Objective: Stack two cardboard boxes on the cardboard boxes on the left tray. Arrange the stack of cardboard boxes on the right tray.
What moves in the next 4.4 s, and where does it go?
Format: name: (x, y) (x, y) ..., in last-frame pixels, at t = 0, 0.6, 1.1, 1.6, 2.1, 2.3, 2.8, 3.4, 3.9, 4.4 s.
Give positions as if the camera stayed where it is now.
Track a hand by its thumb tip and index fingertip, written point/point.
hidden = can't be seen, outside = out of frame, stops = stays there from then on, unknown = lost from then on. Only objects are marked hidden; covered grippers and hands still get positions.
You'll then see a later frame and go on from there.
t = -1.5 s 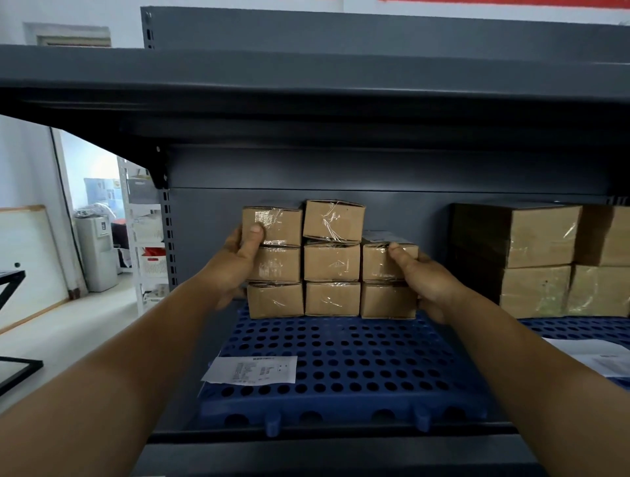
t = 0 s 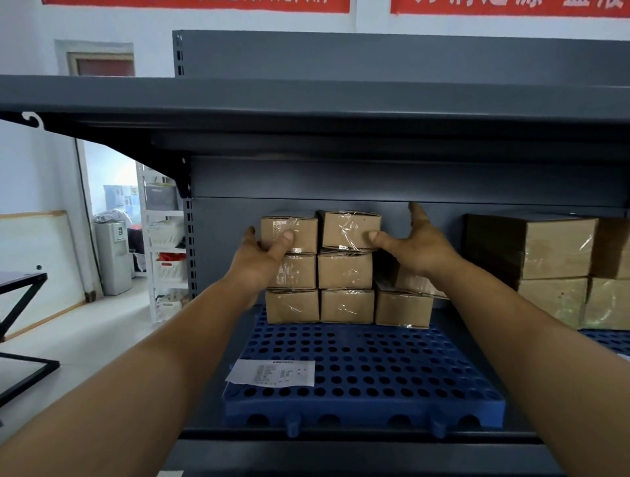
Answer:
small cardboard box with white label: (411, 278) (401, 271) stops
stack of six larger cardboard boxes: (586, 274) (586, 274) (586, 274) (586, 274) (586, 274) (586, 274) (586, 274) (570, 276) (557, 276) (561, 276)
left hand: (292, 227)/(258, 223) (299, 270)/(283, 258) (299, 271)/(284, 261) (305, 288)/(245, 259) (341, 333)/(303, 268) (437, 363)/(371, 282) (626, 324)/(530, 256) (573, 283)/(543, 265) (554, 249)/(528, 243) (621, 257)/(524, 219)
right hand: (365, 231)/(411, 199) (400, 285)/(408, 244) (395, 280)/(410, 242) (404, 291)/(432, 239) (440, 337)/(458, 268) (514, 351)/(534, 283) outside outside outside outside

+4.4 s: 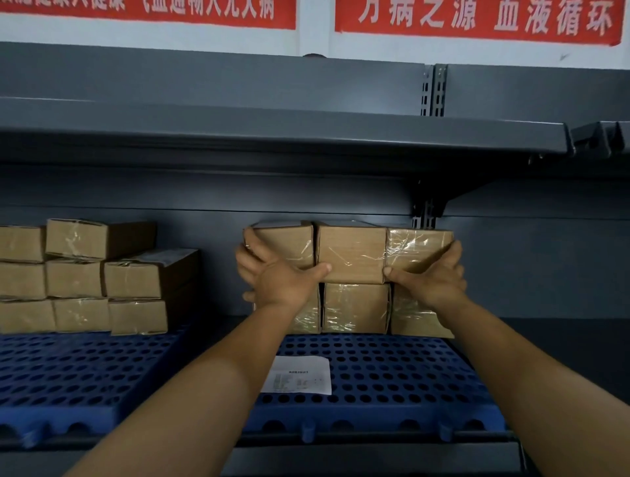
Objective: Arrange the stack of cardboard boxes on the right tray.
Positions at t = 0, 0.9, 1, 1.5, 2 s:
left hand: (332, 262)/(248, 227) (293, 296)/(274, 270) (288, 295)/(270, 268) (274, 262)/(268, 249) (268, 262)/(267, 255)
right hand: (385, 268)/(456, 237) (410, 303)/(430, 281) (409, 303)/(427, 281) (420, 263)/(430, 249) (424, 264)/(427, 251)

